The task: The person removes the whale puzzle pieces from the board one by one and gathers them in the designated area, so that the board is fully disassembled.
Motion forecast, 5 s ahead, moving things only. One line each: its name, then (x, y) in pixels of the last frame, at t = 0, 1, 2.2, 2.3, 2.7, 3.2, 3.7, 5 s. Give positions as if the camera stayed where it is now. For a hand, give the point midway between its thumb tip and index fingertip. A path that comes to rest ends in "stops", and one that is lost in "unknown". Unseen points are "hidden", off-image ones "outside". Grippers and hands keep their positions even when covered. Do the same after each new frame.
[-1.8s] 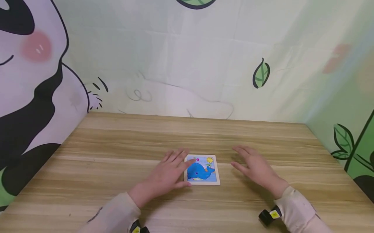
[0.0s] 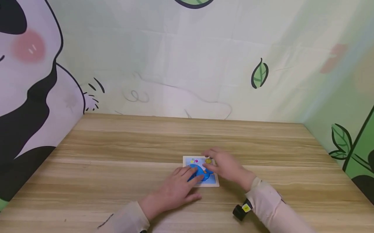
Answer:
right hand: (199, 156) (190, 157) (190, 158) (190, 159) (189, 158) (189, 158) (188, 158) (190, 153)

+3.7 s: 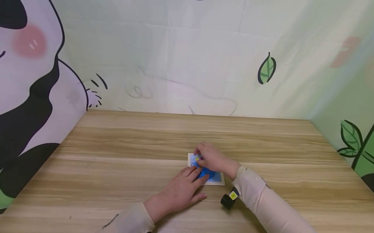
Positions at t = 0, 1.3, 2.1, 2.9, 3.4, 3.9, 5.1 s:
light blue corner puzzle piece with dark blue tab: (195, 159) (196, 157) (206, 153) (219, 155) (225, 157) (228, 160) (230, 162)
right hand: (193, 155) (194, 150) (204, 146) (215, 148) (221, 149) (224, 151) (224, 153)

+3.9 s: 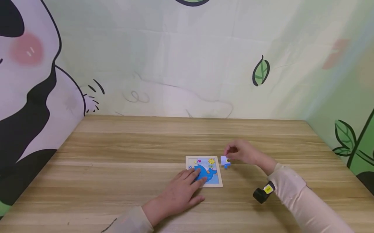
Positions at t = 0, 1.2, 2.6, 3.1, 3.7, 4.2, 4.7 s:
right hand: (221, 153) (221, 154) (222, 149) (215, 147) (207, 151) (199, 155) (194, 157)

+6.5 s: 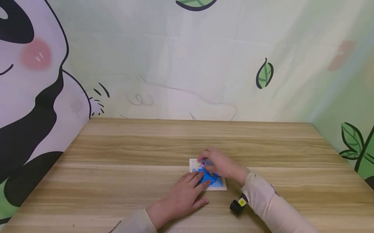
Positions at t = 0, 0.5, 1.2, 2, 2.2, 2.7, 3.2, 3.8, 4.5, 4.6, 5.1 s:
puzzle piece with magenta dot: (206, 163) (205, 163) (207, 162) (209, 163) (209, 164) (210, 162) (214, 159) (224, 158) (234, 159) (236, 160) (240, 164)
right hand: (198, 161) (198, 160) (199, 159) (201, 158) (201, 158) (204, 155) (209, 153) (217, 151) (227, 151) (228, 152) (232, 156)

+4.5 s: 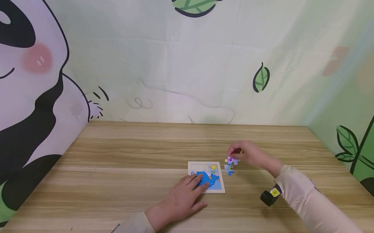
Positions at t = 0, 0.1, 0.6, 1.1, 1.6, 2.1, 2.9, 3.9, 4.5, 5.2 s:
puzzle piece with magenta dot: (232, 161) (234, 162) (238, 166) (242, 168) stops
right hand: (225, 154) (226, 154) (230, 158) (233, 160) (232, 161) (231, 161) (231, 160) (220, 157) (211, 159) (206, 162)

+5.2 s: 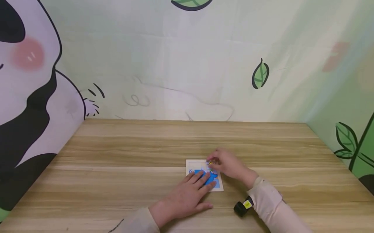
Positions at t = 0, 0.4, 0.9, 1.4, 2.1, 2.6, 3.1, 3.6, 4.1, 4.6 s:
puzzle piece with yellow sun: (212, 166) (212, 165) (212, 164) (212, 166) (214, 165) (216, 164) (223, 159) (234, 158) (243, 162) (249, 165)
right hand: (204, 160) (204, 160) (205, 159) (206, 158) (208, 157) (210, 155) (217, 152) (226, 151) (234, 153) (239, 156)

